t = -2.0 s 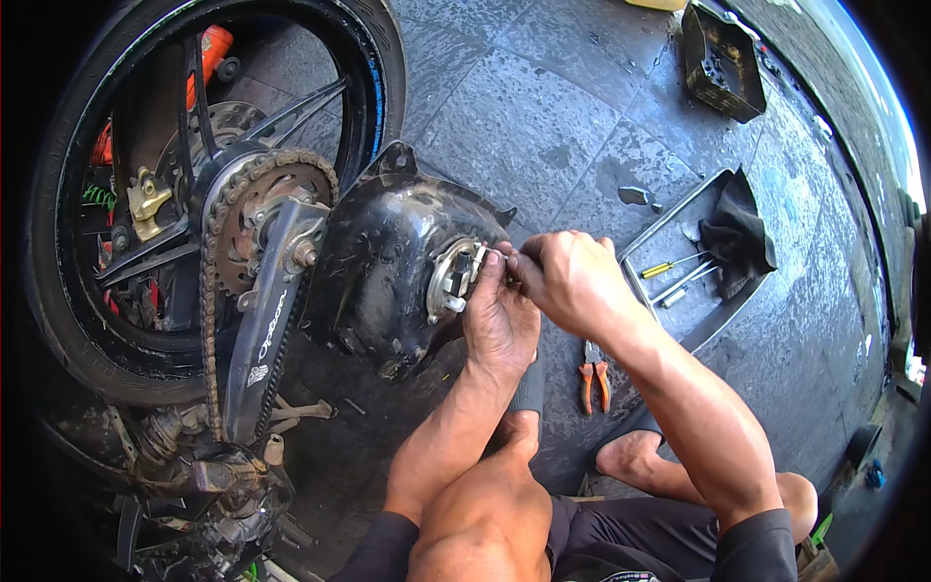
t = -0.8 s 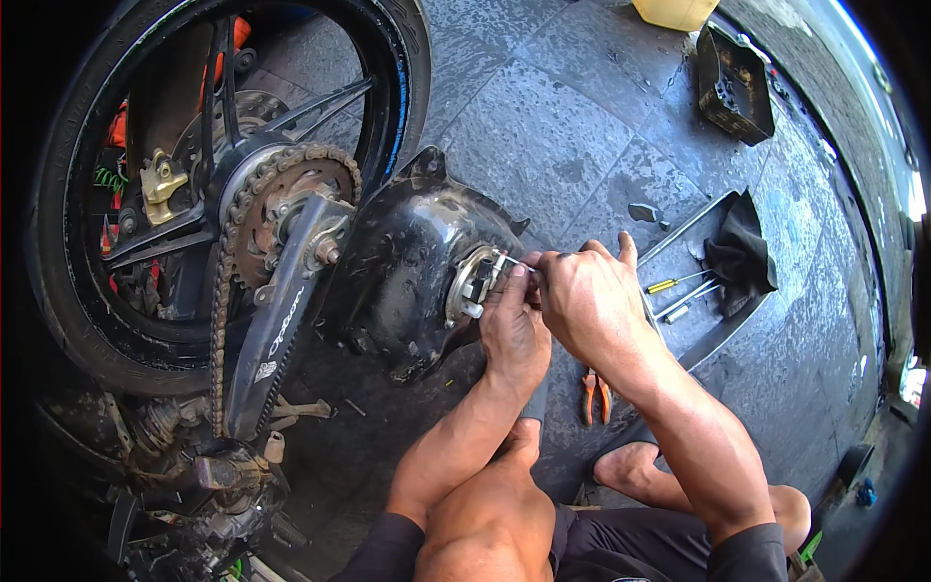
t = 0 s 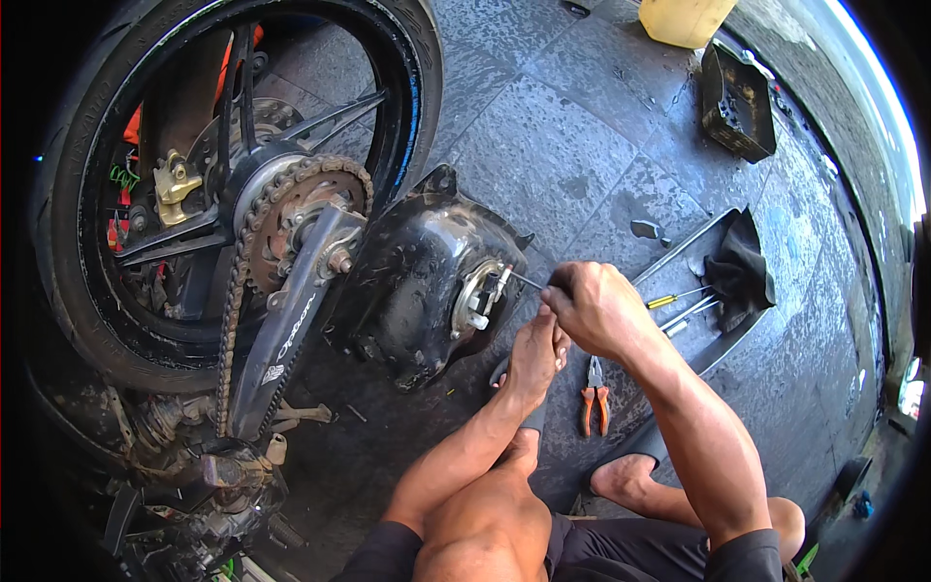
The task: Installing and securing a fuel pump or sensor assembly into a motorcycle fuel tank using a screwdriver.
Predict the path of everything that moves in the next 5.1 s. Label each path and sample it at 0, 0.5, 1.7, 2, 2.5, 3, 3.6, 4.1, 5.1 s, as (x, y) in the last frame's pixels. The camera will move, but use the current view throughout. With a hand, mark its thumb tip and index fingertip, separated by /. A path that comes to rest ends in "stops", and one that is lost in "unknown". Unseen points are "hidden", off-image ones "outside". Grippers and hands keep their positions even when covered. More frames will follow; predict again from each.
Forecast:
L-shaped metal hex key: (532, 284) (552, 338) (522, 312) (513, 301) (524, 300) (543, 306) (538, 304) (544, 304) (532, 300)
left hand: (551, 308)/(562, 335) (522, 300)/(558, 297) (500, 312)/(547, 293) (504, 307)/(542, 286) (515, 298)/(533, 291) (529, 297)/(548, 293) (544, 295)/(560, 303) (549, 295)/(558, 306) (524, 295)/(559, 298)
right hand: (553, 291)/(563, 294) (564, 358)/(573, 356) (547, 339)/(551, 332) (536, 320)/(541, 316) (547, 325)/(559, 309) (567, 342)/(576, 324) (570, 350)/(586, 291) (586, 348)/(602, 302) (574, 323)/(564, 346)

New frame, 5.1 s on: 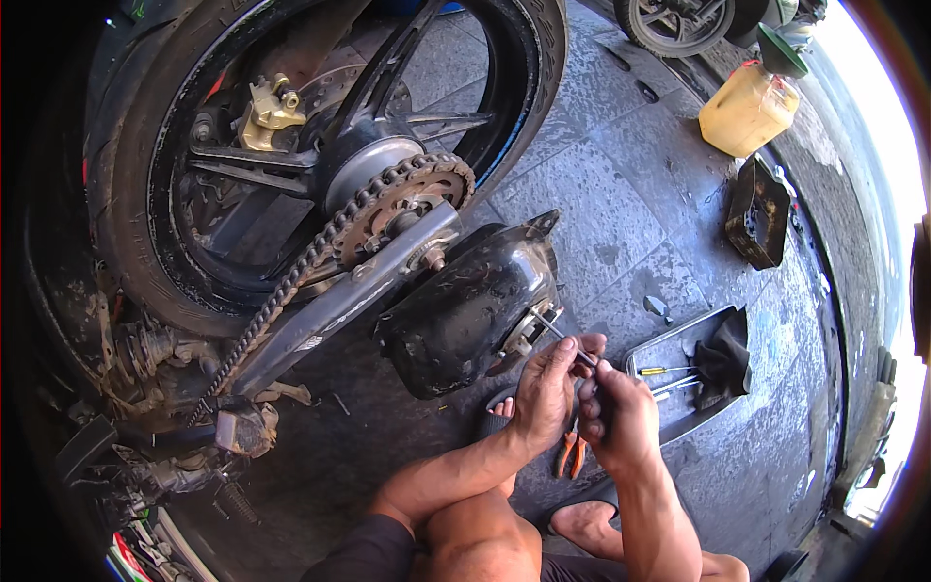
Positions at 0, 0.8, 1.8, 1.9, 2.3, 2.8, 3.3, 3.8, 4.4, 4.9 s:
L-shaped metal hex key: (567, 342) (571, 348) (571, 342) (571, 339) (556, 315) (541, 309) (533, 362) (517, 363) (532, 384) (525, 370)
left hand: (566, 336)/(591, 345) (559, 333)/(574, 337) (561, 329)/(580, 335) (562, 335)/(579, 338) (504, 355)/(514, 355) (435, 323)/(452, 318) (456, 378)/(468, 367) (509, 371)/(531, 359) (517, 366)/(528, 368) (532, 371)/(550, 375)
right hand: (597, 369)/(582, 387) (593, 370)/(602, 370) (601, 356)/(608, 347) (584, 369)/(592, 327) (554, 356)/(553, 318) (563, 339)/(557, 324) (554, 378)/(551, 367) (532, 386)/(532, 376) (545, 402)/(558, 391) (545, 401)/(558, 395)

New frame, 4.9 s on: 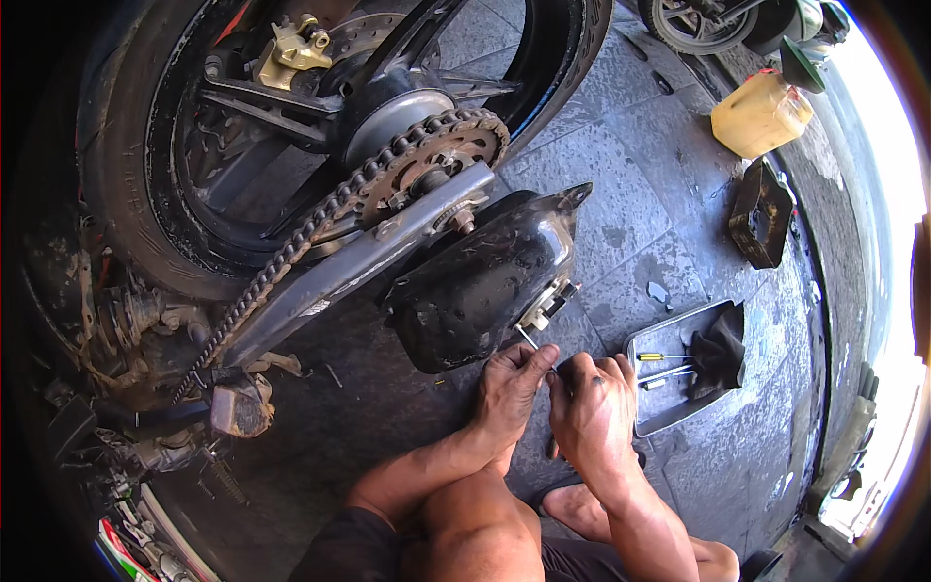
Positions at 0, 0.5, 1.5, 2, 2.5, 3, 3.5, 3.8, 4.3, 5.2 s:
L-shaped metal hex key: (535, 346) (550, 363) (549, 363) (561, 356) (554, 354) (560, 356) (560, 358) (561, 346) (551, 351) (551, 348)
left hand: (542, 347)/(558, 353) (529, 339)/(546, 347) (524, 339)/(540, 346) (544, 333)/(556, 343) (537, 323)/(553, 332) (546, 321)/(551, 342) (546, 321)/(548, 339) (552, 341)/(547, 355) (547, 337)/(552, 355) (494, 299)/(490, 310)
right hand: (555, 379)/(567, 373) (574, 366)/(559, 386) (571, 381)/(570, 399) (574, 379)/(580, 383) (576, 360)/(571, 368) (579, 364)/(571, 390) (582, 358)/(566, 376) (573, 361)/(569, 388) (568, 359)/(562, 383) (586, 350)/(565, 370)

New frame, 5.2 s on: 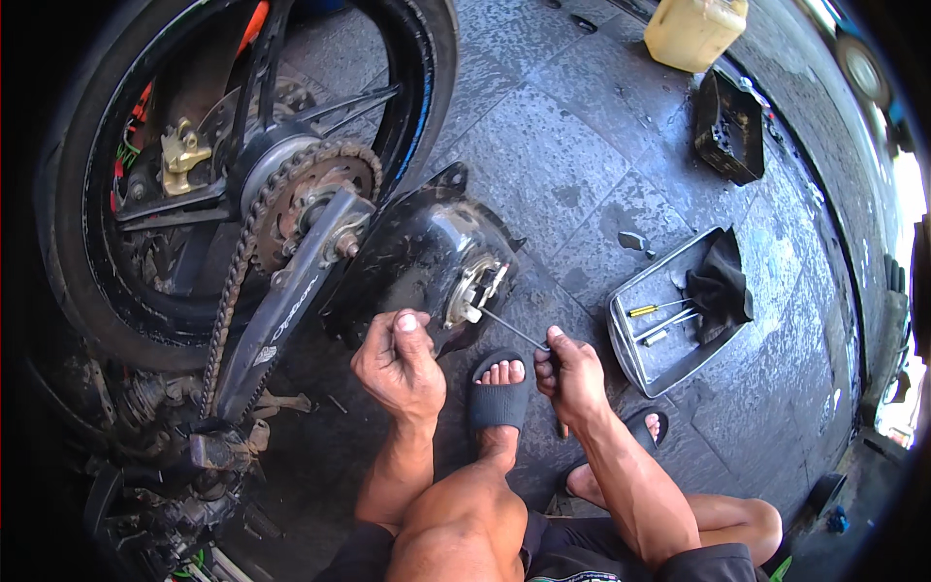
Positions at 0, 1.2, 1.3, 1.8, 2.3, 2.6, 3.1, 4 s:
L-shaped metal hex key: (516, 332) (531, 289) (537, 294) (534, 289) (536, 294) (531, 287) (509, 298) (471, 315)
left hand: (407, 307)/(420, 316) (518, 283)/(542, 281) (524, 281)/(543, 287) (545, 322)/(548, 333) (423, 293)/(424, 293) (421, 295)/(420, 289) (386, 295)/(387, 287) (404, 283)/(399, 273)
right hand: (554, 324)/(537, 350) (560, 291)/(550, 313) (571, 297)/(576, 292) (560, 304)/(568, 300) (560, 311)/(566, 300) (558, 302)/(550, 323) (544, 325)/(551, 344) (481, 323)/(471, 319)

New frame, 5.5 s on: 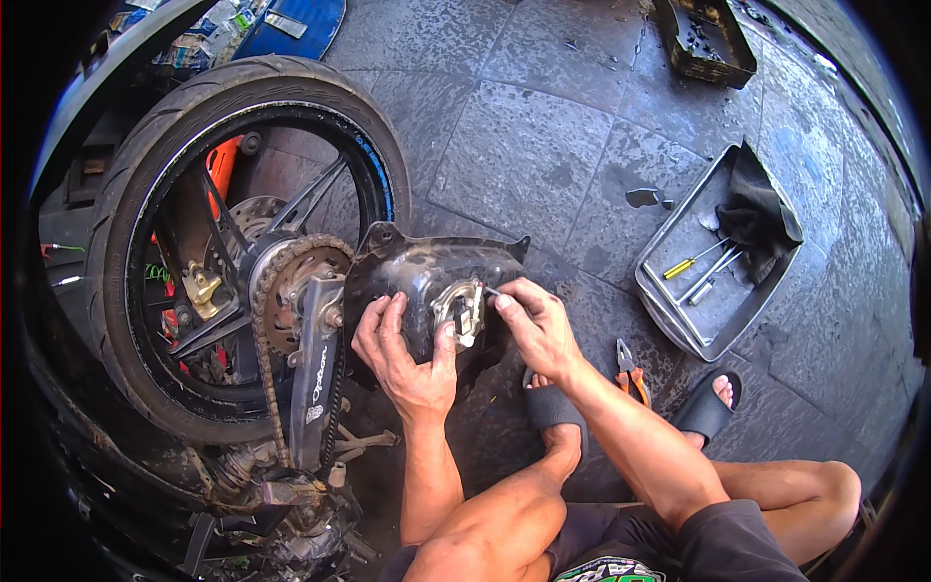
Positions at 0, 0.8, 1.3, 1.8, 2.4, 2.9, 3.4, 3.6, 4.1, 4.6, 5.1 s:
L-shaped metal hex key: (493, 292) (487, 287) (476, 323) (465, 359) (463, 358) (476, 314) (468, 362) (467, 344) (473, 307) (479, 307) (456, 310)
left hand: (444, 326)/(400, 296) (446, 322)/(402, 294) (409, 334)/(403, 308) (409, 337)/(406, 310) (434, 327)/(406, 307) (443, 323)/(412, 305) (399, 348)/(408, 330) (423, 353)/(417, 332) (464, 336)/(437, 314) (470, 313)/(462, 306) (442, 318)/(434, 297)
right hand: (501, 300)/(497, 301) (490, 293)/(490, 295) (495, 334)/(495, 330) (471, 368)/(471, 363) (469, 359)/(459, 368) (479, 320)/(478, 322) (478, 303)/(465, 327) (483, 298)/(465, 318) (485, 302)/(468, 319) (480, 325)/(492, 321) (479, 321)/(480, 308)

